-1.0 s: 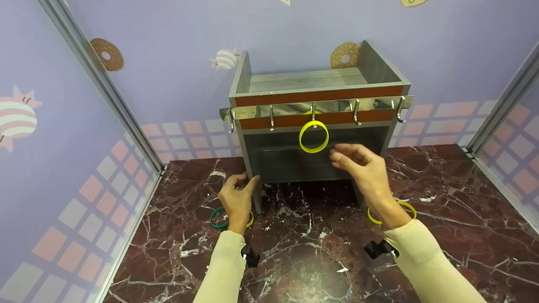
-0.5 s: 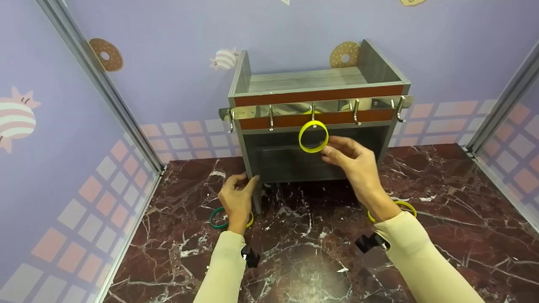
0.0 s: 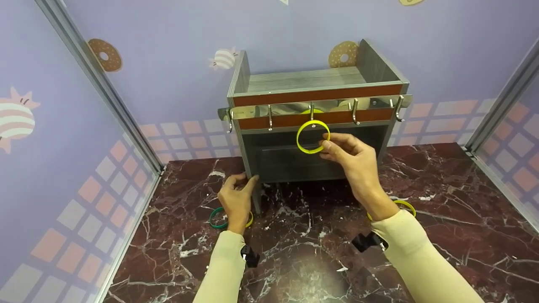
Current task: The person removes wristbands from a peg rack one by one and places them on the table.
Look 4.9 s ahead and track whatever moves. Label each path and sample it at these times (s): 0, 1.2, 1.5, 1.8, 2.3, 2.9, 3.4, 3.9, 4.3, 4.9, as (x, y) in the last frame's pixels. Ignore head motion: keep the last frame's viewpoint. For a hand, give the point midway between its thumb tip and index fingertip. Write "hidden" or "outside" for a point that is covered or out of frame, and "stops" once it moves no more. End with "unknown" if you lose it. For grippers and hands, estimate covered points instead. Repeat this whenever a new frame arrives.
yellow wristband: (312, 137) (323, 134) (331, 137) (339, 143) (353, 159) (369, 175) (384, 182) (407, 186) (418, 190) (429, 198)
right hand: (321, 138) (334, 133) (341, 136) (349, 142) (361, 157) (377, 173) (393, 181) (414, 185) (426, 189) (435, 195)

